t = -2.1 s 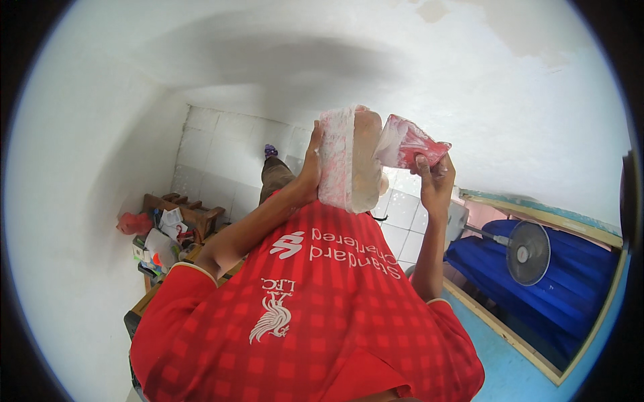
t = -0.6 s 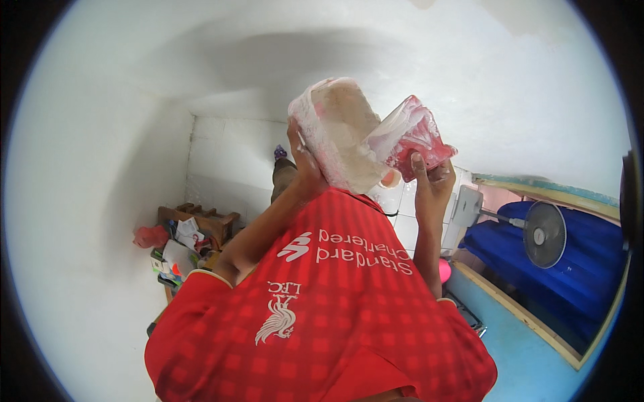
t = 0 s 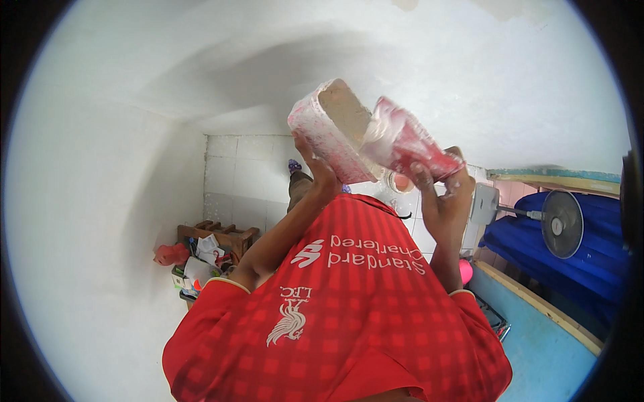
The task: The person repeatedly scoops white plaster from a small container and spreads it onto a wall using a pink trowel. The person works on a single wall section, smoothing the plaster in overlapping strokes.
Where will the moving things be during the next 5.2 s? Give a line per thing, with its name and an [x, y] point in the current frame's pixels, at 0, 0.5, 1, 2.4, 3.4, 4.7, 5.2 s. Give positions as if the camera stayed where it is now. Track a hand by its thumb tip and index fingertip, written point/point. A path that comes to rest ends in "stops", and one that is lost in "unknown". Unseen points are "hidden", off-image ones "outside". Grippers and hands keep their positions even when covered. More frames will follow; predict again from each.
rectangular plastic plaster container: [334, 130] [334, 137] [330, 144] [326, 135] [331, 130] [318, 139] [306, 138]
pink plastic trowel: [406, 144] [381, 151] [360, 151] [353, 144] [373, 144] [423, 104] [452, 59]
left hand: [301, 138]/[304, 114] [285, 139]/[316, 112] [301, 152]/[303, 120] [281, 137]/[320, 117] [291, 134]/[321, 112] [280, 125]/[309, 109] [269, 119]/[302, 107]
right hand: [407, 164]/[414, 162] [393, 163]/[401, 149] [372, 168]/[377, 148] [366, 154]/[370, 141] [392, 140]/[386, 130] [420, 118]/[422, 112] [442, 77]/[446, 62]

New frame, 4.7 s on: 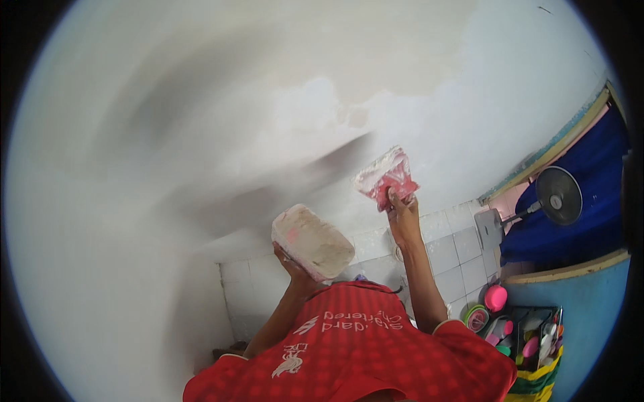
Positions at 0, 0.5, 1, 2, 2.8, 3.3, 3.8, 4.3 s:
rectangular plastic plaster container: [313, 242] [303, 244] [292, 245] [303, 243] [300, 247] [302, 249] [298, 249] [296, 253]
pink plastic trowel: [387, 177] [393, 126] [376, 161] [376, 166] [387, 151] [439, 131] [349, 175] [392, 132]
left hand: [278, 239]/[297, 219] [267, 236]/[292, 219] [256, 236]/[285, 220] [264, 240]/[291, 217] [265, 239]/[294, 223] [267, 239]/[299, 226] [263, 240]/[294, 227] [261, 246]/[292, 230]
right hand: [389, 190]/[389, 184] [392, 146]/[389, 132] [378, 178]/[374, 161] [380, 173]/[378, 170] [385, 168]/[382, 146] [433, 141]/[442, 130] [352, 180]/[352, 172] [389, 148]/[390, 134]

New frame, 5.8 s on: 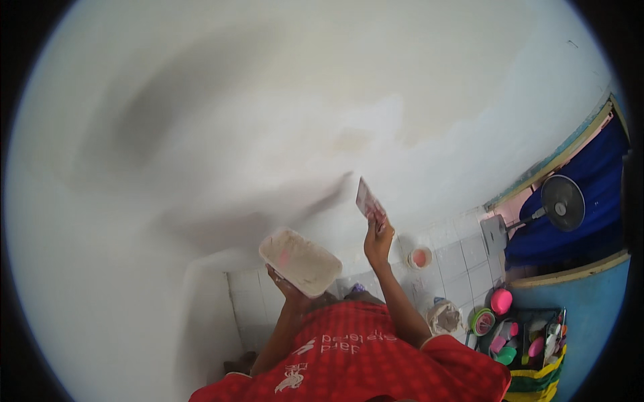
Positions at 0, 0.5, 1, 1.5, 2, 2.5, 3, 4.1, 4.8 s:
rectangular plastic plaster container: [300, 262] [305, 256] [293, 270] stops
pink plastic trowel: [369, 204] [416, 157] [360, 192] [412, 181] [354, 199] [402, 157] [385, 195] [415, 164] [402, 196]
left hand: [267, 260]/[292, 241] [270, 247]/[299, 233] [261, 258]/[291, 245] [264, 258]/[287, 242] [264, 264]/[278, 245] [276, 267]/[281, 241] [260, 256]/[287, 243] [260, 264]/[286, 251] [261, 260]/[288, 248]
right hand: [371, 212]/[370, 202] [408, 172]/[415, 158] [362, 201]/[358, 200] [407, 189]/[413, 173] [360, 210]/[358, 195] [392, 166]/[404, 158] [390, 200]/[385, 195] [407, 175]/[412, 168] [402, 204]/[400, 197]

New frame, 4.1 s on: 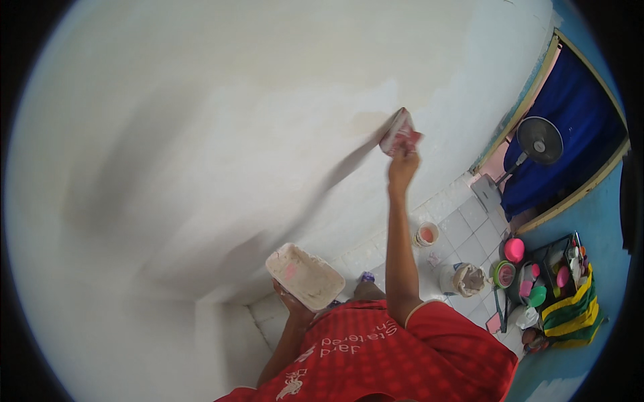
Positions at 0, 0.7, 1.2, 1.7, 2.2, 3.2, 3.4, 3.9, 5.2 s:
pink plastic trowel: [401, 135] [396, 168] [385, 145] [404, 159] [327, 185] [373, 195] [410, 123] [381, 168] [337, 206]
right hand: [397, 146]/[398, 140] [399, 175]/[395, 171] [384, 162]/[381, 143] [402, 169]/[404, 162] [334, 193]/[330, 188] [371, 200]/[366, 187] [403, 145]/[408, 129] [381, 179]/[379, 166] [344, 214]/[340, 208]

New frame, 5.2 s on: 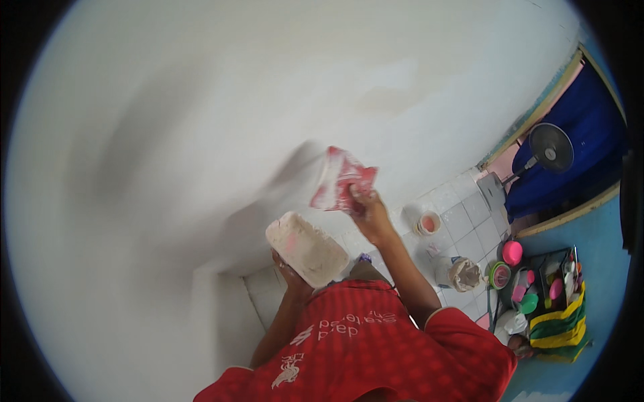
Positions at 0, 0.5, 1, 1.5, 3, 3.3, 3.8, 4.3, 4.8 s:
rectangular plastic plaster container: [307, 249] [309, 250] [315, 247] [309, 248] [338, 234] [328, 243] [320, 243] [324, 248] [328, 252]
pink plastic trowel: [342, 182] [400, 153] [364, 198] [418, 149] [397, 137] [378, 121] [390, 156] [324, 161] [413, 114]
left hand: [274, 254]/[291, 229] [275, 246]/[301, 227] [272, 245]/[301, 217] [275, 247]/[297, 225] [305, 238]/[329, 214] [296, 248]/[320, 223] [289, 249]/[314, 224] [295, 253]/[320, 230] [298, 256]/[325, 232]
right hand: [349, 190]/[344, 185] [392, 173]/[401, 153] [377, 201]/[371, 199] [417, 157]/[418, 146] [397, 146]/[393, 133] [382, 135]/[370, 123] [393, 160]/[389, 146] [342, 171]/[336, 155] [406, 125]/[407, 115]

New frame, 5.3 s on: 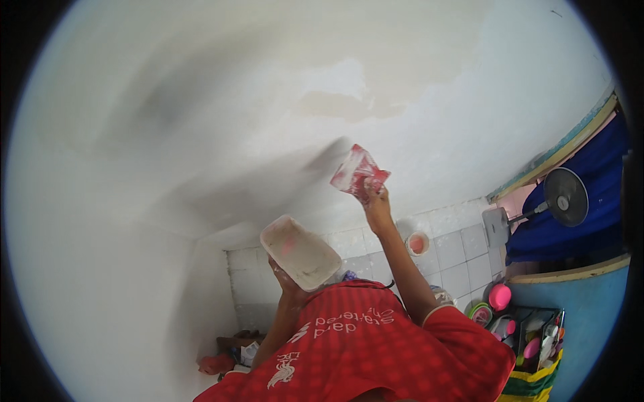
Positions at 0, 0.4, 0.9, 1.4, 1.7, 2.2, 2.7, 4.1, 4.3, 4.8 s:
rectangular plastic plaster container: [300, 253] [298, 250] [304, 247] [301, 248] [304, 247] [302, 249] [304, 248] [307, 253] [325, 250] [329, 238]
pink plastic trowel: [359, 174] [386, 143] [378, 186] [292, 170] [403, 151] [332, 177] [375, 148] [348, 204] [390, 218] [335, 254]
left hand: [272, 249]/[300, 234] [270, 246]/[301, 232] [275, 242]/[308, 229] [275, 244]/[305, 230] [274, 242]/[303, 228] [276, 245]/[302, 232] [277, 243]/[305, 229] [274, 249]/[298, 231] [278, 244]/[311, 218] [304, 252]/[316, 218]
right hand: [368, 179]/[361, 177] [383, 158]/[379, 140] [378, 186]/[378, 172] [313, 183]/[307, 163] [394, 161]/[399, 148] [336, 184]/[331, 185] [374, 162]/[371, 144] [354, 210]/[351, 211] [392, 227]/[389, 222] [343, 256]/[341, 241]

